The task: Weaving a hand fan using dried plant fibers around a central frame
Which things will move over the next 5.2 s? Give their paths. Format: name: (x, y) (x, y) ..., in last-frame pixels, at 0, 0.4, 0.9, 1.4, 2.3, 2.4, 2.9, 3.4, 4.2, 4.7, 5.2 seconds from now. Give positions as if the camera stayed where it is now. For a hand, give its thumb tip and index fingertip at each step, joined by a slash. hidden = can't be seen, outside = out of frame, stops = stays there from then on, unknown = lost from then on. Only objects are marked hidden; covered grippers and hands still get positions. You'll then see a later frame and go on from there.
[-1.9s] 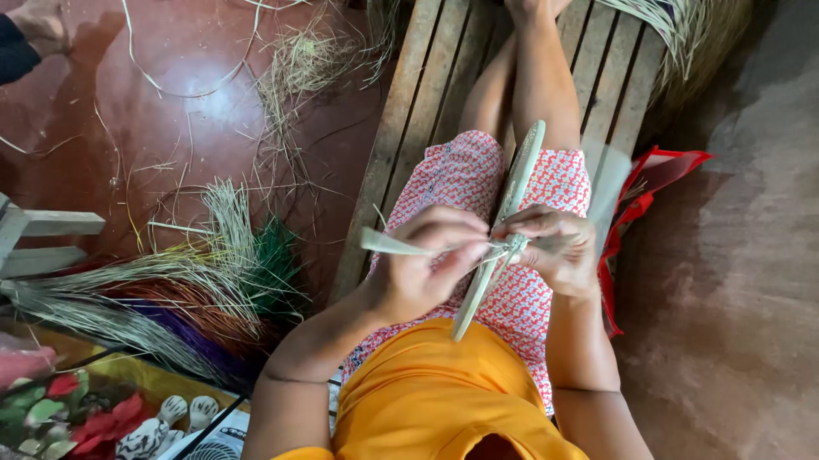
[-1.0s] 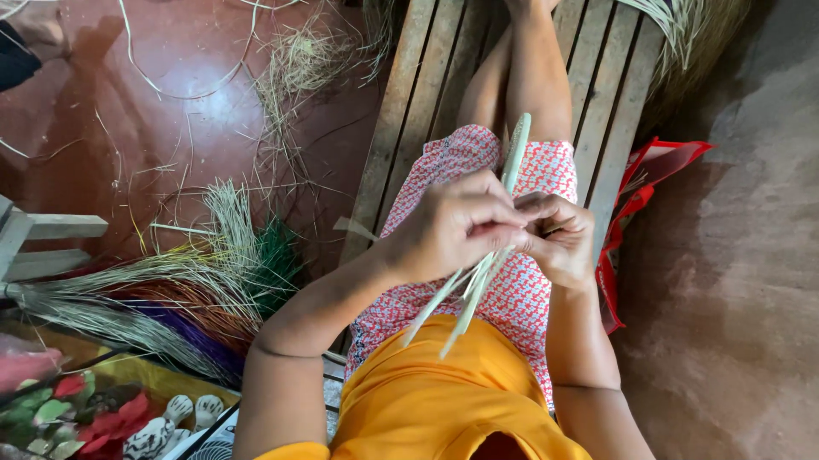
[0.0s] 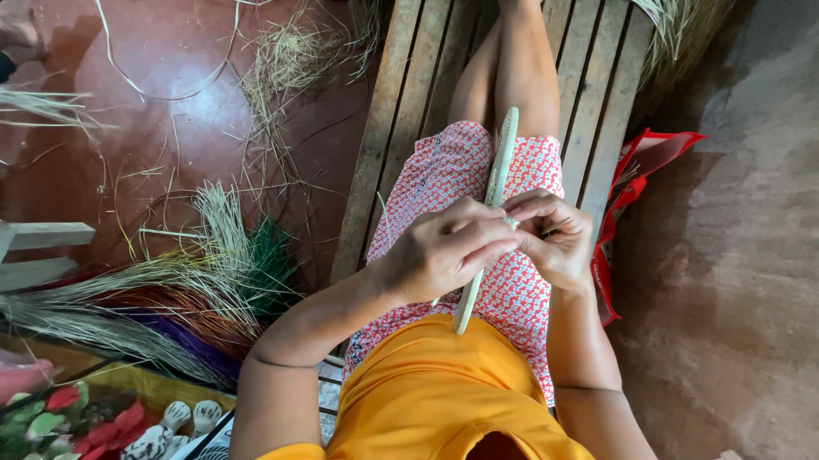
woven straw hand fan: (490, 220) (491, 220) (491, 220) (492, 221) (487, 219) (484, 217) (470, 213) (469, 212) (474, 216) stops
small wooden pick: hidden hidden hidden hidden hidden hidden (503, 199) (502, 193) (538, 206) (533, 191) (504, 201)
left hand: (513, 242)/(523, 231) (497, 241)/(516, 237) (506, 239)/(510, 226) (502, 237)/(508, 228) (488, 199)/(502, 196) (482, 192)/(496, 194) (443, 185)/(449, 174) (453, 195)/(456, 180) (450, 199)/(461, 180) (453, 211)/(468, 182) (452, 207)/(479, 173)
right hand: (501, 237)/(513, 216) (495, 236)/(510, 221) (491, 237)/(507, 225) (491, 234)/(504, 228) (518, 207)/(529, 182) (512, 211)/(517, 210) (459, 205)/(467, 200) (469, 202)/(470, 207) (524, 203)/(521, 199) (536, 197)/(514, 189) (503, 207)/(503, 201)

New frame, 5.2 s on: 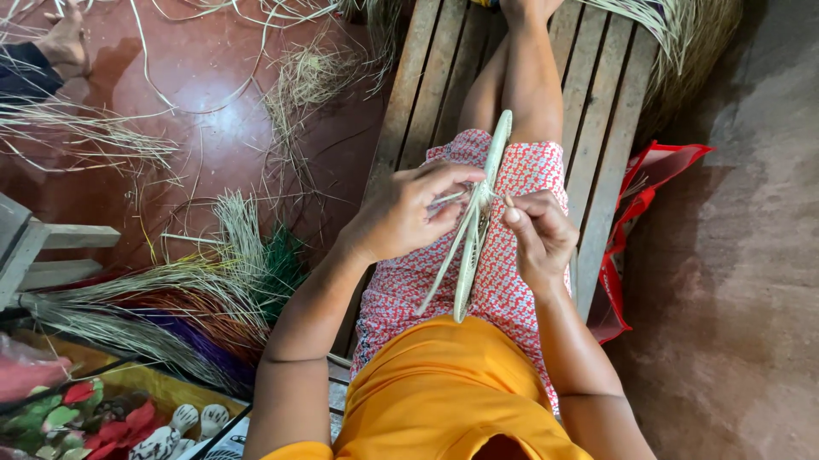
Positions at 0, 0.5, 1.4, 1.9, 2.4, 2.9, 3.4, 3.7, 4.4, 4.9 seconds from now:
curved knife with wooden handle: (576, 249) (576, 249) (576, 249) (576, 249) (576, 249) (576, 249) (576, 249) (576, 249) (576, 249) (594, 235)
left hand: (459, 204)/(484, 170) (466, 179)/(471, 174) (465, 169)/(469, 172) (467, 174)/(470, 176) (461, 185)/(470, 181) (456, 182)/(464, 179) (457, 181)/(459, 186) (457, 181)/(460, 187) (480, 199)/(487, 174) (476, 189)/(485, 168)
right hand: (508, 209)/(509, 203) (485, 212)/(488, 229) (478, 210)/(484, 225) (480, 198)/(487, 203) (476, 200)/(482, 203) (472, 199)/(480, 208) (470, 197)/(478, 204) (467, 192)/(479, 198) (577, 212)/(596, 213) (583, 238)/(596, 236)

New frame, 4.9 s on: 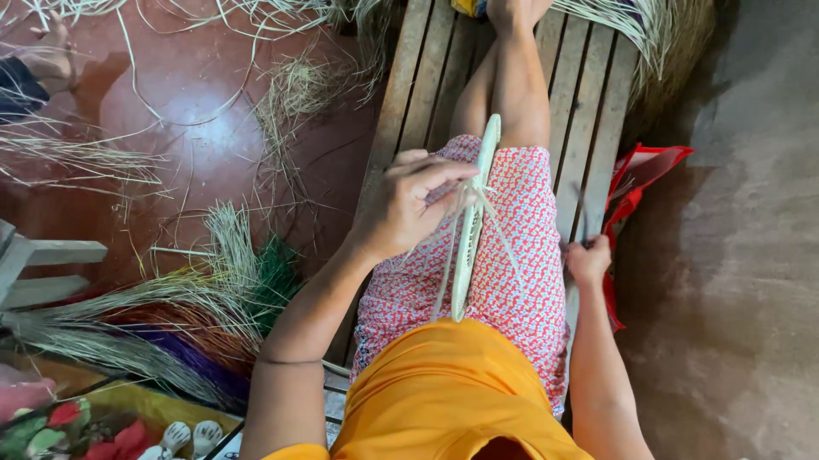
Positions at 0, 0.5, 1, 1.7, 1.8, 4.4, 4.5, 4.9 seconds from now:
woven straw hand fan: (475, 217) (464, 213) (454, 214) stops
curved knife with wooden handle: (585, 235) (584, 100) (436, 187) (332, 155) (323, 154) (628, 312) (621, 272) (559, 199)
left hand: (471, 191)/(479, 171) (440, 185)/(445, 165) (389, 127)/(377, 128) (421, 147)/(423, 126) (429, 135)/(436, 125) unknown
right hand: (574, 239)/(585, 237) (611, 96)/(597, 99) (419, 171)/(412, 131) (429, 110)/(430, 74) (431, 104)/(431, 64) (625, 290)/(621, 297) (616, 265)/(612, 269) (555, 196)/(556, 200)

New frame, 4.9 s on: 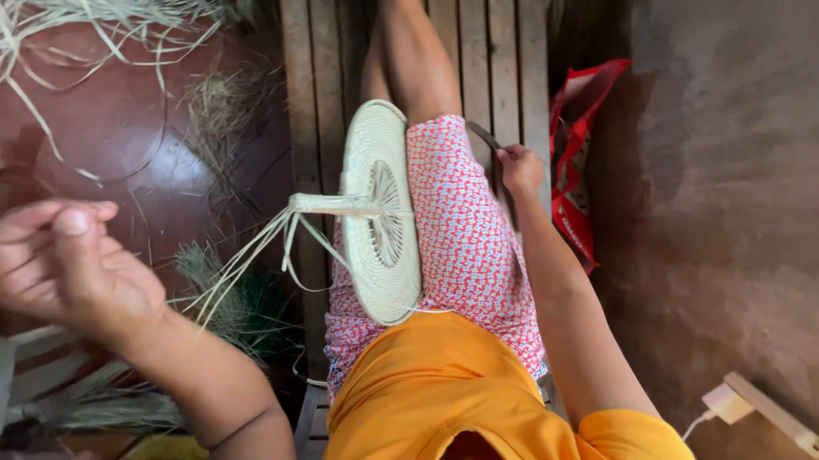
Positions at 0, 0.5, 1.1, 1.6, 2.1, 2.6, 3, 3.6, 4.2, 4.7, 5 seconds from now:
curved knife with wooden handle: (502, 153) (493, 166) (475, 193) stops
left hand: (76, 213)/(58, 212) (234, 204)/(234, 187) (283, 216)/(287, 201) (301, 211)/(297, 201) (299, 203)/(302, 198) (296, 215)/(296, 215) (294, 216)/(301, 207) (274, 210)/(284, 237) (297, 217)/(317, 234) (280, 224)/(285, 223) (275, 205)/(276, 198)
right hand: (499, 150)/(502, 153) (428, 145)/(432, 149) (334, 210)/(347, 202) (353, 204)/(366, 199) (353, 203)/(365, 201) (348, 203)/(360, 203) (348, 178)/(364, 195) (326, 198)/(359, 194) (338, 200)/(352, 202) (339, 200)/(355, 201) (345, 201)/(361, 203)

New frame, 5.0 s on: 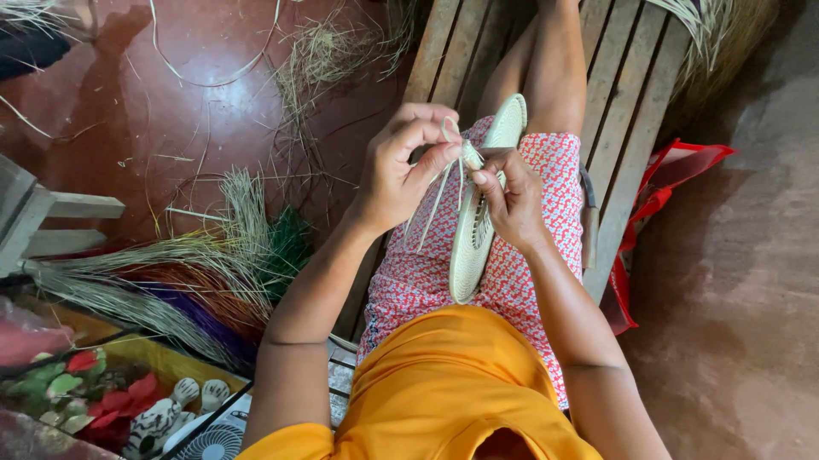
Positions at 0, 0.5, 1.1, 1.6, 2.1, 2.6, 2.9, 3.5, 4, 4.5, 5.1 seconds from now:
small wooden pick: hidden hidden hidden hidden (517, 176) (496, 168) (505, 182) (517, 209) (488, 186) hidden hidden
left hand: (457, 145)/(459, 140) (455, 152)/(455, 151) (455, 147)/(453, 147) (460, 158)/(454, 145) (467, 156)/(467, 155) (477, 163)/(469, 161) (471, 160)/(465, 135) (467, 160)/(473, 157) (468, 151)/(468, 149) stops
right hand: (480, 172)/(489, 180) (479, 173)/(488, 183) (477, 175)/(486, 186) (487, 183)/(493, 195) (481, 181)/(486, 174) (475, 170)/(480, 174) (479, 189)/(483, 194) (491, 222)/(495, 226) (494, 191)/(486, 186) (476, 189)/(478, 196) (476, 187)/(477, 192)

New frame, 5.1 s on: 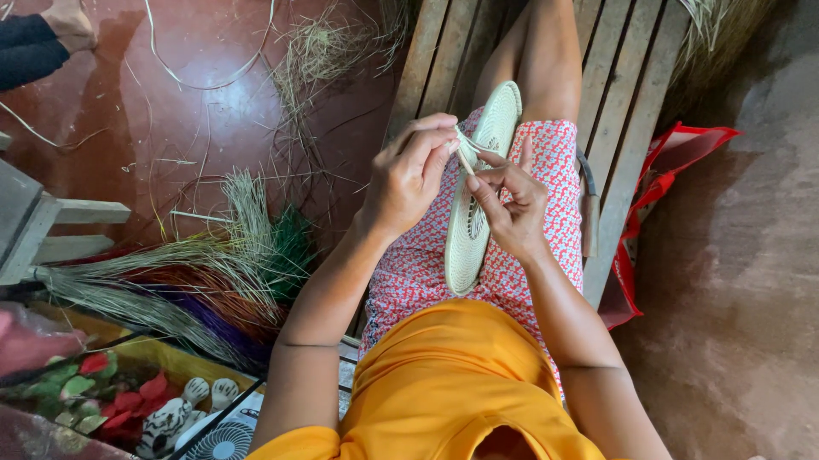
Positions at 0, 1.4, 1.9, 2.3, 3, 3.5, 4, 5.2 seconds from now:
woven straw hand fan: (479, 188) (470, 187) (472, 187) (470, 187) (468, 188) (472, 189) (478, 187) (504, 192)
small wooden pick: hidden hidden hidden hidden hidden (485, 149) (498, 158) (558, 207)
left hand: (454, 138)/(455, 139) (450, 168)/(452, 174) (460, 187)/(449, 188) (420, 151)/(414, 159) (427, 139)/(417, 146) (447, 140)/(438, 144) (458, 146)/(447, 156) (505, 163)/(516, 154)
right hand: (470, 178)/(472, 183) (457, 155)/(470, 156) (456, 158)/(468, 157) (456, 157)/(466, 156) (458, 159)/(466, 158) (480, 154)/(486, 160) (456, 159)/(460, 159) (512, 194)/(511, 184)

